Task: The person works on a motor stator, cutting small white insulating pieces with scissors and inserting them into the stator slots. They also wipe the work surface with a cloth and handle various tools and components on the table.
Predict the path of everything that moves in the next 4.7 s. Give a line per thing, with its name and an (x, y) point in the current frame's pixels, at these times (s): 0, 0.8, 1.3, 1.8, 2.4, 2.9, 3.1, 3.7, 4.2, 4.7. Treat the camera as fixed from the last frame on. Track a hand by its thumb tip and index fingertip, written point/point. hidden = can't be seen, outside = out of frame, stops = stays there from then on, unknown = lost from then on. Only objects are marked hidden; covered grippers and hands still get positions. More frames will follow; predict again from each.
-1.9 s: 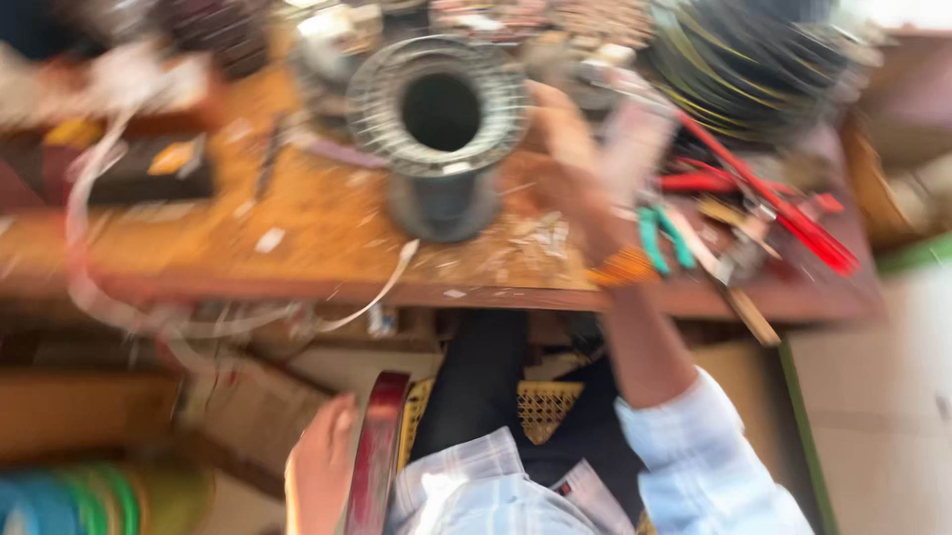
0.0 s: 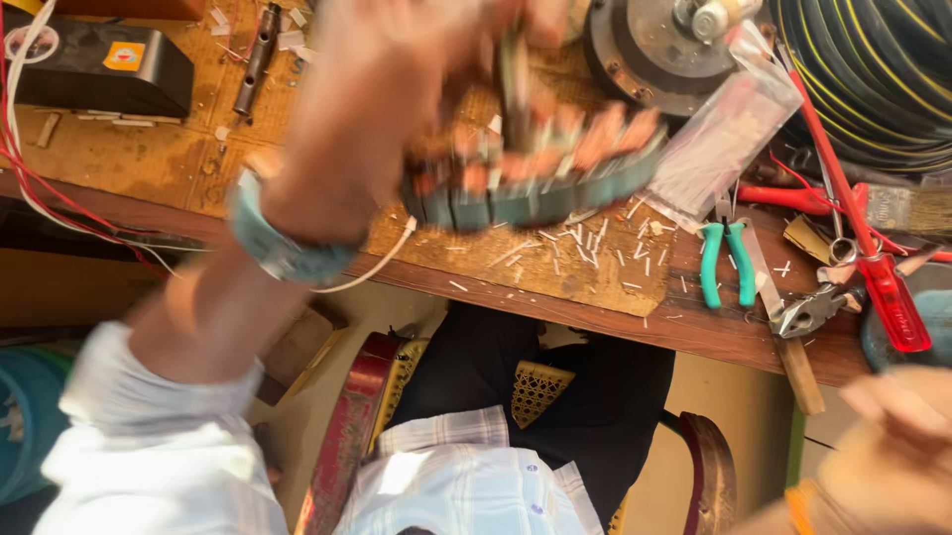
copper-wound motor stator with shaft: (533, 178) (516, 221) (529, 246) (503, 245) (513, 247) (495, 233) (474, 238) (489, 220) (495, 231) (483, 241)
left hand: (517, 24)/outside (443, 135)/(460, 102) (511, 267)/(523, 183) (498, 264)/(516, 175) (504, 261)/(526, 206) (494, 256)/(510, 198) (486, 251)/(496, 205) (53, 93)/outside outside (144, 137)/(148, 102)
right hand: (902, 407)/(942, 352) (526, 236)/(545, 195) (543, 253)/(565, 218) (511, 296)/(542, 256) (538, 268)/(539, 261) (514, 243)/(526, 249) (503, 238)/(519, 249) (531, 222)/(541, 231) (542, 239)/(548, 242) (524, 251)/(534, 249)

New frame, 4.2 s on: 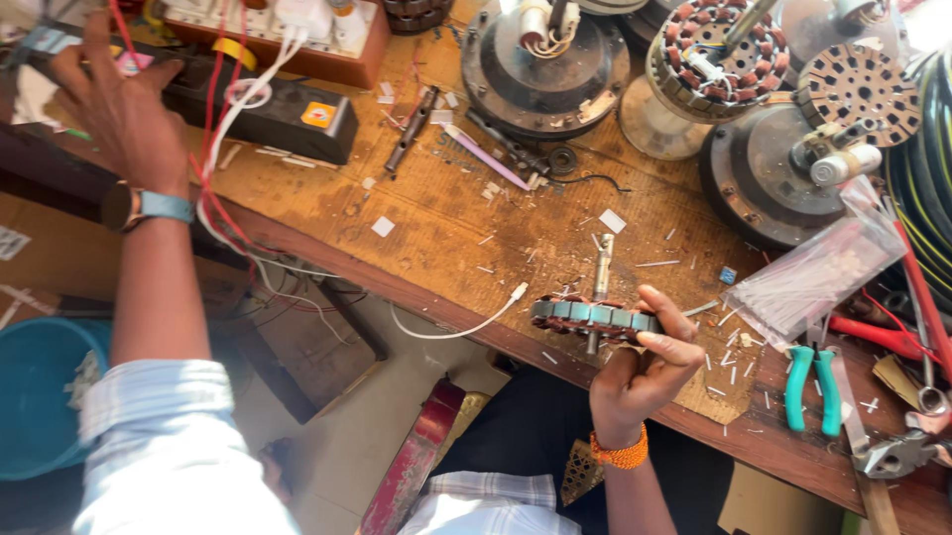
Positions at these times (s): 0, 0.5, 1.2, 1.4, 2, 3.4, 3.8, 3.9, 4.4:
copper-wound motor stator with shaft: (595, 318) (586, 327) (607, 311) (607, 309) (601, 319) (590, 285) stops
left hand: (156, 98)/(163, 60) (332, 192)/(348, 168) (441, 275)/(440, 274) (392, 209)/(374, 158) (566, 330)/(574, 272) (544, 291)/(595, 236) (574, 315)/(614, 256) (571, 310)/(611, 262) (578, 316)/(617, 270)
right hand: (637, 334)/(650, 341) (620, 342)/(639, 347) (628, 345)/(683, 315) (622, 345)/(689, 318) (617, 350)/(656, 312) (661, 366)/(652, 354) (623, 351)/(617, 336) (617, 344)/(614, 323) (619, 339)/(619, 309)

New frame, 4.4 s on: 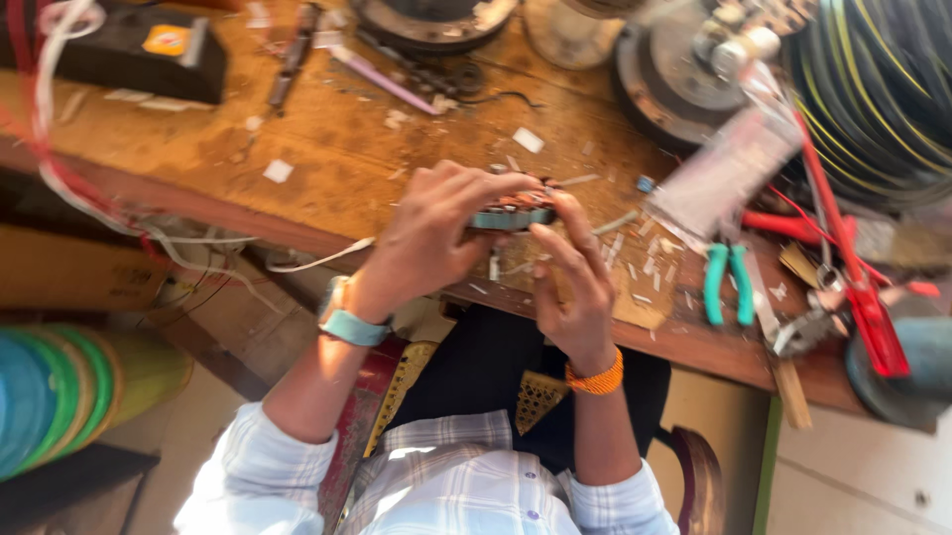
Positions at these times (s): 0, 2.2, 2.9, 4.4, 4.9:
copper-wound motor stator with shaft: (506, 208) (559, 172) (534, 209) hidden hidden
left hand: (499, 240)/(528, 184) (562, 191)/(576, 152) (544, 217)/(569, 180) unknown

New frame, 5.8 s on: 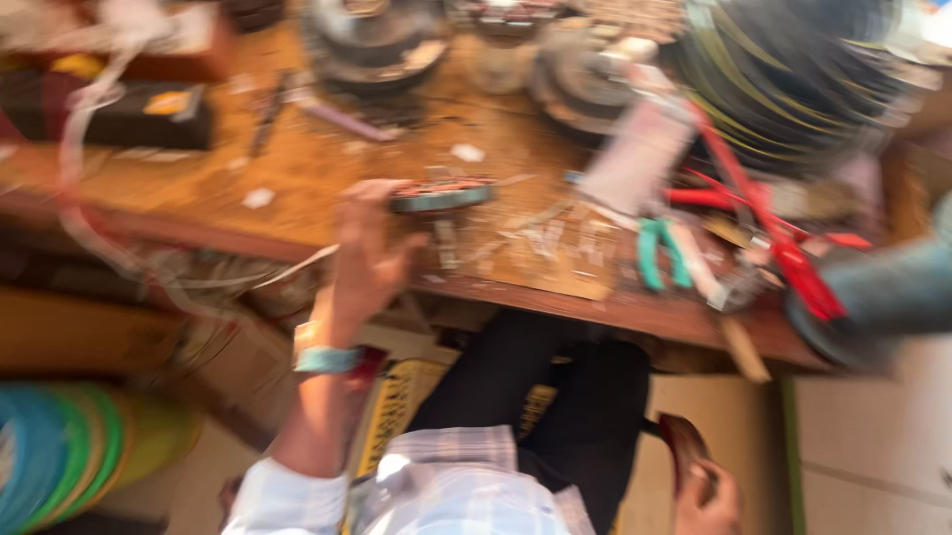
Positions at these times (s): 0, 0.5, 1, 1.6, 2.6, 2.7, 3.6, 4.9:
small white insulating paper piece: hidden hidden (292, 91) (287, 145) (362, 290) (366, 289) hidden hidden
left hand: (427, 236)/(397, 188) (315, 135)/(309, 108) (279, 77)/(273, 67) (287, 164)/(284, 150) (352, 297)/(349, 285) (359, 293)/(361, 278) (344, 304)/(346, 289) (440, 315)/(461, 281)
right hand: (696, 462)/(703, 459) (707, 439)/(699, 433) (694, 433)/(685, 428) (677, 410)/(671, 408) (793, 325)/(785, 309) (789, 251)/(784, 240) (763, 210)/(767, 210) (637, 248)/(674, 209)

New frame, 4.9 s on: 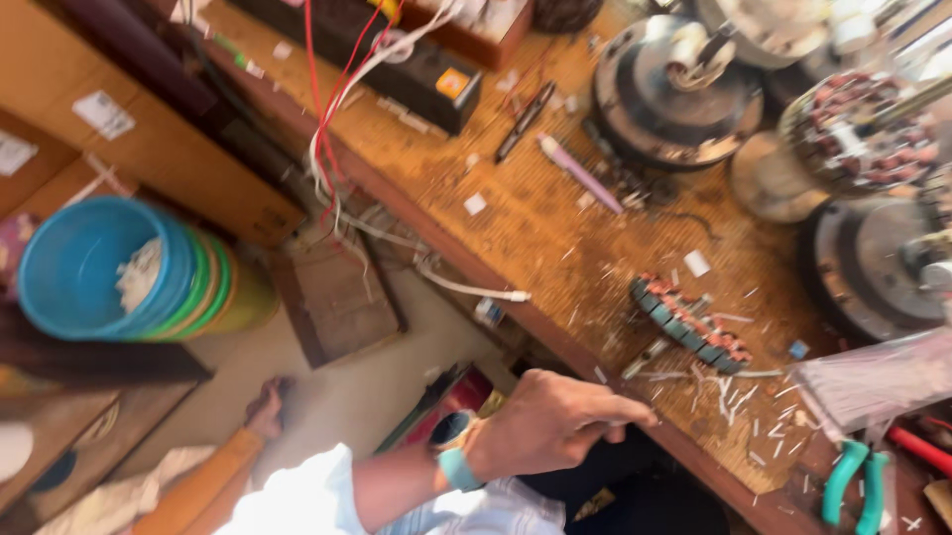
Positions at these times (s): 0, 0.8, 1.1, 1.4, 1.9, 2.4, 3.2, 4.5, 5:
steel scissors: hidden (666, 526) (669, 489) (674, 526) outside outside (566, 472) (560, 453) (557, 437)
small white insulating paper piece: hidden (695, 445) (699, 398) (723, 435) (721, 443) (637, 420) (583, 412) (574, 405) (568, 390)
left hand: (597, 429)/(646, 419) (699, 446)/(714, 428) (696, 404)/(705, 396) (724, 435)/(732, 430) (728, 455)/(747, 415) (640, 421)/(651, 428) (587, 406)/(589, 404) (583, 396)/(577, 398) (578, 380)/(573, 385)
right hand: (847, 480)/(921, 466) outside/(755, 495) outside/(685, 530) outside/(648, 500) outside/(692, 526) outside/(631, 516) outside/(524, 468) outside/(522, 476) (521, 517)/(520, 464)

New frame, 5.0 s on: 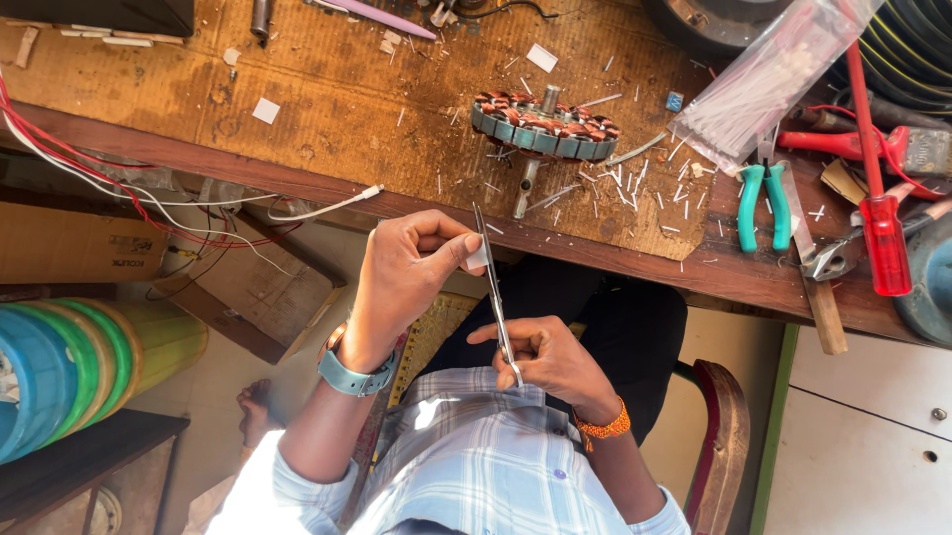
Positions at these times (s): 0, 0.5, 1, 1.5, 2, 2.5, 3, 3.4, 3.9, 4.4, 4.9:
steel scissors: (495, 302) (506, 309) (500, 296) (545, 304) (623, 289) (620, 304) (641, 305) (554, 307) (512, 323) (503, 323) (499, 319)
small white insulating paper piece: (476, 254) (489, 266) (480, 256) (473, 240) (528, 318) (527, 311) (520, 290) (513, 270) (498, 270) (487, 267) (482, 264)
left hand: (476, 240)/(477, 247) (487, 252)/(485, 259) (479, 243)/(480, 250) (473, 233)/(481, 235) (525, 317)/(547, 261) (539, 319)/(537, 312) (530, 318)/(543, 303) (509, 260)/(513, 261) (496, 255)/(494, 256) (486, 251)/(484, 253) (478, 250)/(478, 254)
right hand: (491, 387)/(475, 342) (494, 398)/(475, 330) (490, 383)/(476, 328) (511, 377)/(497, 334) (540, 322)/(545, 290) (536, 330)/(545, 288) (542, 315)/(551, 281) (537, 364)/(510, 302) (521, 419)/(480, 356) (506, 421)/(473, 357) (500, 414)/(478, 368)

